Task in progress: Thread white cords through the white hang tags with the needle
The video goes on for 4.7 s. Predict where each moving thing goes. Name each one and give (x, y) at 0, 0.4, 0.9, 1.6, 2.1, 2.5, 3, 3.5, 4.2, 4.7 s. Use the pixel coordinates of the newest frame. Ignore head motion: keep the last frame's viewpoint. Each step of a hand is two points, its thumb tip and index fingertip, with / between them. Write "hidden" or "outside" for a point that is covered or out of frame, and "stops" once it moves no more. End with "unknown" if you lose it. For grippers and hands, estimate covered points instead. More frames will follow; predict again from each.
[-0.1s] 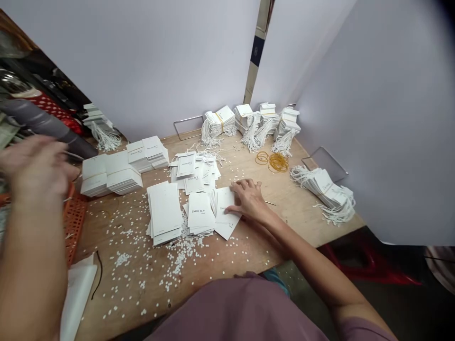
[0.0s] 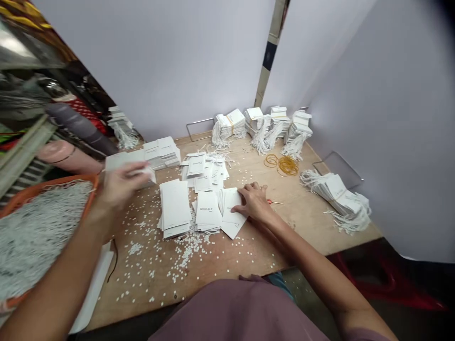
red-handled needle: (270, 201) (270, 201) (270, 201) (270, 201) (270, 201) (270, 201) (270, 201) (270, 201) (265, 204) (242, 216)
large plain white hang tag: (176, 204) (175, 206) (175, 205) (212, 218) (211, 214) (220, 197) (221, 198) (227, 232) (224, 208) (229, 209)
printed white hang tag: (233, 205) (231, 206) (231, 209) (225, 243) (237, 230) (222, 221) (222, 225) (227, 236) (221, 225) (224, 221)
right hand: (232, 208)/(238, 196) (237, 198)/(236, 198) (239, 195)/(237, 197) (214, 213)/(215, 215) (238, 208)/(243, 202) (229, 207)/(228, 204) (226, 207)/(228, 191) (231, 209)/(227, 211) (267, 209)/(263, 210) (242, 222)/(236, 219)

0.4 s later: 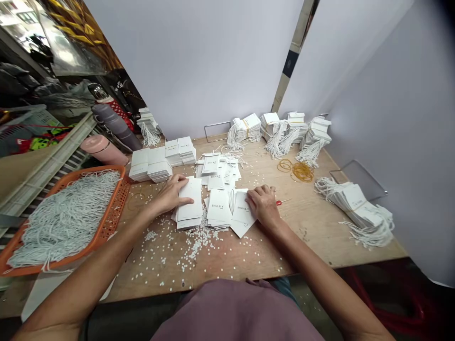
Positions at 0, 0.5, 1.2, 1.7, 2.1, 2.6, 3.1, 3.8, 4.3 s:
red-handled needle: (278, 203) (278, 203) (278, 203) (278, 203) (278, 203) (278, 203) (278, 203) (276, 205) (254, 212)
large plain white hang tag: (190, 200) (190, 199) (225, 212) (224, 209) (233, 193) (234, 195) (238, 228) (236, 205) (240, 206)
printed white hang tag: (242, 206) (242, 208) (236, 237) (248, 224) (234, 216) (234, 219) (238, 231) (232, 220) (236, 216)
left hand: (193, 199)/(192, 185) (196, 219)/(195, 204) (221, 210)/(220, 199) (225, 198)/(226, 203) (227, 197)/(232, 201) (234, 203)/(235, 199) (236, 208)/(234, 205) (234, 205)/(230, 201) (239, 208)/(238, 205)
right hand: (249, 198)/(247, 198) (250, 195)/(249, 197) (227, 207)/(227, 210) (251, 204)/(255, 199) (241, 203)/(241, 201) (238, 204)/(241, 189) (243, 206)/(239, 208) (278, 211)/(274, 212) (253, 220)/(247, 217)

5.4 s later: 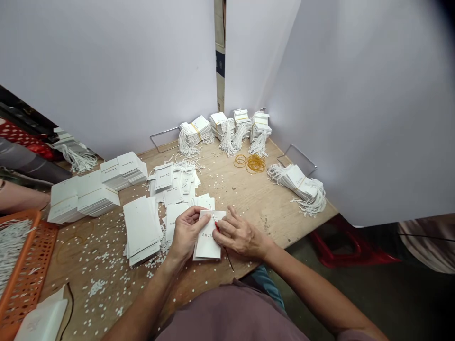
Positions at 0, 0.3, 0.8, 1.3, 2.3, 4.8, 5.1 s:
red-handled needle: (218, 225) (233, 234) (239, 233) (251, 243) (248, 236) hidden (233, 218)
large plain white hang tag: (209, 233) (211, 233) (216, 231) (230, 247) (230, 278) hidden (222, 259)
printed white hang tag: (208, 238) (211, 236) (217, 238) (231, 251) (235, 274) hidden (228, 250)
left hand: (213, 215)/(208, 215) (214, 220)/(210, 217) (215, 230)/(216, 225) (226, 241)/(228, 235) (216, 244)/(219, 250) outside outside
right hand: (223, 236)/(212, 233) (224, 236)/(220, 230) (228, 235)/(227, 225) (236, 241)/(234, 230) (237, 239)/(235, 235) unknown

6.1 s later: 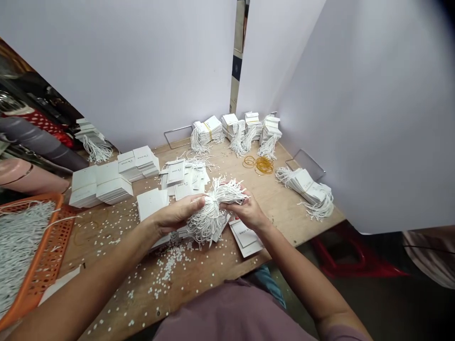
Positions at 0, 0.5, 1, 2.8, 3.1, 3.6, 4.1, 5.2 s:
bundle of white cords: (215, 208) (214, 203) (213, 202) (205, 204) (200, 204) (191, 204) (200, 202) (200, 199)
left hand: (209, 204)/(220, 204) (220, 209)/(222, 198) (220, 210)/(220, 200) (202, 203)/(209, 197) (200, 204)/(204, 197) (194, 197)/(196, 198) (202, 207)/(204, 195) unknown
right hand: (219, 207)/(222, 186) (221, 205)/(217, 204) (220, 203)/(221, 205) (215, 203)/(214, 207) (206, 206)/(210, 210) (212, 225)/(214, 231) (206, 204)/(200, 204) (206, 200)/(203, 204)

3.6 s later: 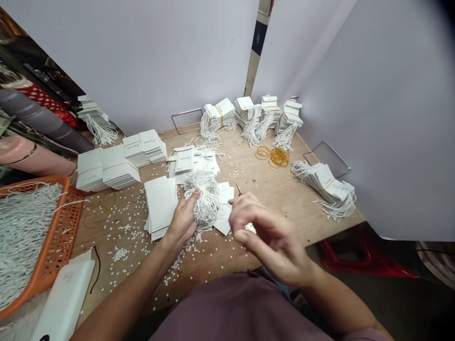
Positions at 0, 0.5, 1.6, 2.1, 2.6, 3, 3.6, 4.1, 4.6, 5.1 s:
bundle of white cords: (203, 197) (215, 196) (214, 194) (213, 193) (213, 194) (209, 195) (209, 183) (212, 187) (251, 169) (252, 173)
long white string: hidden hidden hidden hidden hidden (240, 180) (215, 188) (224, 182) (317, 136) (282, 155)
left hand: (206, 189)/(207, 189) (216, 201)/(217, 188) unknown
right hand: (235, 227)/(238, 235) (221, 199)/(214, 198) (221, 194)/(217, 198) (220, 191)/(216, 195) (221, 191)/(220, 197) (254, 184)/(252, 188) (218, 189)/(214, 195) (228, 179)/(234, 180) (344, 132)/(344, 138) (286, 156)/(288, 158)

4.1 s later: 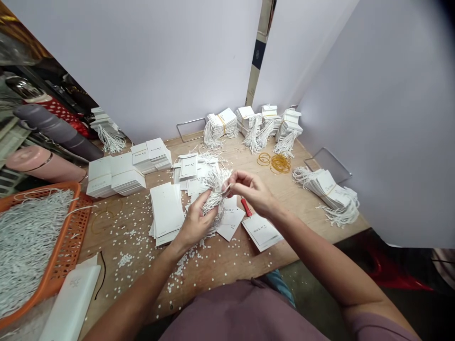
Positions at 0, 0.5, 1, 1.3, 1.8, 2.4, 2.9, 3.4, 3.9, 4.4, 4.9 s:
red-handled needle: (246, 207) (246, 207) (246, 207) (246, 207) (246, 207) (245, 203) (245, 196) (255, 185) (248, 189) (257, 188) (265, 197)
large plain white hang tag: (260, 234) (260, 234) (260, 234) (260, 234) (260, 234) (260, 234) (262, 239) (241, 216) (243, 235) (244, 225) (251, 224)
printed white hang tag: (263, 231) (263, 231) (263, 231) (263, 231) (263, 231) (263, 231) (264, 235) (243, 219) (244, 233) (245, 225) (251, 229)
bundle of white cords: (215, 192) (252, 175) (256, 179) stops
long white string: (227, 188) (320, 143) (285, 162) (266, 164) (231, 177) (138, 187) (60, 196) (28, 214) (132, 210) (125, 208) (118, 206)
left hand: (220, 205)/(218, 188) (260, 176)/(257, 179) (282, 176)/(287, 168) (249, 174)/(250, 180) (198, 181)/(196, 182) (100, 179)/(104, 181) outside outside (111, 205)/(116, 199) (146, 196)/(147, 199) (246, 216)/(249, 206)
right hand: (231, 184)/(237, 186) (342, 140)/(342, 146) (287, 163)/(289, 165) (286, 159)/(290, 161) (270, 173)/(272, 176) (245, 206)/(250, 207) (243, 200)/(249, 202) (257, 181)/(260, 181) (244, 189)/(247, 188) (259, 182)/(259, 186) (261, 200)/(259, 201)

